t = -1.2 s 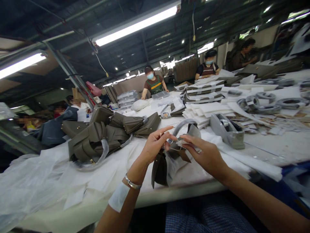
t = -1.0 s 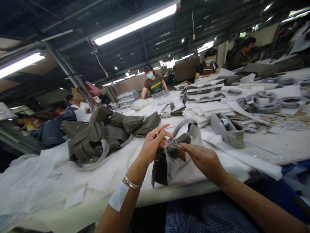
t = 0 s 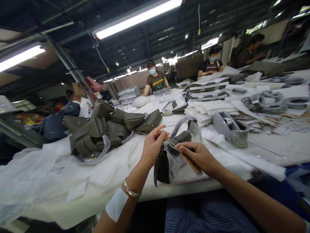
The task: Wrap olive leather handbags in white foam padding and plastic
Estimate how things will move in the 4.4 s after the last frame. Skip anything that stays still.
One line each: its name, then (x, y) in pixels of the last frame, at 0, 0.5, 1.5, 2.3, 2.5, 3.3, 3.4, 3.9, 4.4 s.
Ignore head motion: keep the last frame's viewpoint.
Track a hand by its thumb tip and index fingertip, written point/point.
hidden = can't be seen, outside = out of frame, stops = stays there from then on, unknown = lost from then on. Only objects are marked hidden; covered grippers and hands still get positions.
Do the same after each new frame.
brown hang tag with string: (192, 164) (197, 164) (176, 155) (177, 153) (177, 152) (161, 145) (160, 142) (159, 141) (166, 146)
left hand: (167, 131)/(165, 125) (159, 135)/(156, 129) (169, 147)/(170, 140) (171, 147)/(171, 138) (171, 145)/(170, 138) (153, 143)/(151, 132) (153, 145)/(151, 133) (154, 139)/(143, 124) (152, 139)/(156, 122)
right hand: (178, 147)/(174, 149) (180, 148)/(177, 150) (167, 143)/(167, 148) (169, 141)/(165, 143) (168, 140)/(164, 141) (166, 150)/(162, 141) (165, 142)/(163, 141) (165, 139)/(159, 140) (167, 146)/(157, 138)

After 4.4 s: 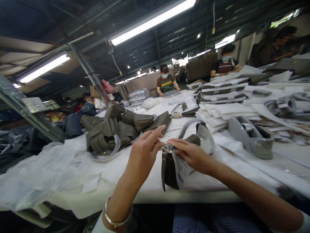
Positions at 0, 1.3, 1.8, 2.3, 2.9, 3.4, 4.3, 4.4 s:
olive handbag with white padding: (180, 162) (176, 138) (170, 108) stops
brown hang tag with string: (176, 150) (155, 137) hidden hidden hidden hidden hidden hidden
olive handbag with gold clasp: (160, 122) (160, 122) (160, 124) (154, 113) (178, 155) (184, 156) stops
left hand: (163, 142)/(167, 125) (166, 134)/(162, 134) (169, 120)/(161, 116) (153, 107)/(151, 108) (188, 167)/(192, 170) (177, 176)/(175, 159) (177, 175)/(180, 159) (172, 170)/(180, 161)
right hand: (177, 150)/(166, 141) (203, 163)/(194, 156) unknown

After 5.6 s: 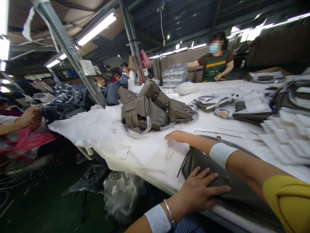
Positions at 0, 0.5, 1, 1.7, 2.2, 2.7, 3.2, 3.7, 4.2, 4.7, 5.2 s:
olive handbag with gold clasp: (227, 175) (224, 174) (230, 185) (227, 178) stops
thin white wrapping sheet: (176, 152) (175, 146) (192, 155) (226, 173) (226, 176) (229, 176) (231, 178) (230, 178) (230, 178) (229, 183) (229, 178)
left hand: (222, 202)/(230, 188) (225, 206)/(230, 189) (222, 203)/(229, 188) (221, 199)/(229, 189) (219, 201)/(225, 186) (240, 205)/(233, 202) (220, 178)/(225, 169) (221, 179)/(225, 169) (222, 184)/(227, 180) (220, 191)/(229, 175) (216, 170)/(217, 163)
right hand: (171, 138)/(165, 139) (171, 134)/(170, 133) unknown

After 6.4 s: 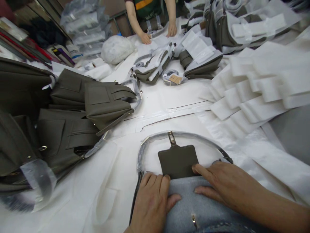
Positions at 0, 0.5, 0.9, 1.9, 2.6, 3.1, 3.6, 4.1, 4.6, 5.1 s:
olive handbag with gold clasp: (191, 204) (193, 208) (198, 212) outside outside outside (194, 216) outside outside outside
thin white wrapping sheet: (192, 208) (196, 214) (205, 220) outside (199, 232) stops
flat white foam pad: hidden hidden hidden hidden hidden hidden hidden (308, 197) outside outside
left hand: (183, 195)/(171, 180) outside/(195, 202) outside/(198, 208) outside outside outside outside outside outside outside
right hand: (195, 187)/(197, 171) (195, 185)/(196, 170) (198, 191)/(201, 175) (211, 232)/outside outside/(194, 231) (258, 179)/(239, 163) unknown

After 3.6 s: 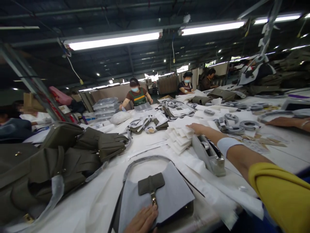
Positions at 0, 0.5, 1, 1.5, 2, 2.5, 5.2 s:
olive handbag with gold clasp: (154, 196) (154, 198) (152, 204) (152, 204) (152, 204) (152, 204) (148, 189)
thin white wrapping sheet: (155, 196) (155, 196) (155, 196) (155, 196) (155, 196) (155, 196) (146, 188)
flat white foam pad: hidden (167, 151) (154, 184) (155, 200) (153, 201) (154, 203) (144, 183)
left hand: (151, 223)/(157, 212) (154, 232)/(159, 213) outside/(158, 215) outside/(157, 219) outside/(157, 223) (157, 216)/(150, 191) (142, 211)/(145, 187)

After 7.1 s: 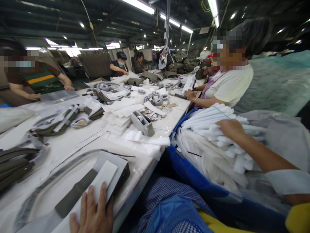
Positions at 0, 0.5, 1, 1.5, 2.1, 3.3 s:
olive handbag with gold clasp: (90, 194) (81, 209) (85, 201) (87, 199) (85, 202) (85, 201)
thin white wrapping sheet: (90, 194) (80, 212) (85, 201) (87, 200) (85, 202) (85, 201)
flat white foam pad: (94, 194) (82, 206) (85, 200) (87, 196) (85, 196) (84, 200)
white foam roll: (224, 125) (134, 189) (105, 210) (96, 231) hidden hidden
left hand: (110, 201)/(105, 182) (103, 203)/(102, 183) (103, 203)/(99, 186) (102, 208)/(101, 185) (101, 212)/(99, 186) (106, 202)/(105, 185)
right hand: (215, 121)/(216, 125) (136, 188)/(122, 188) outside outside (125, 174)/(111, 178) (121, 175)/(106, 182)

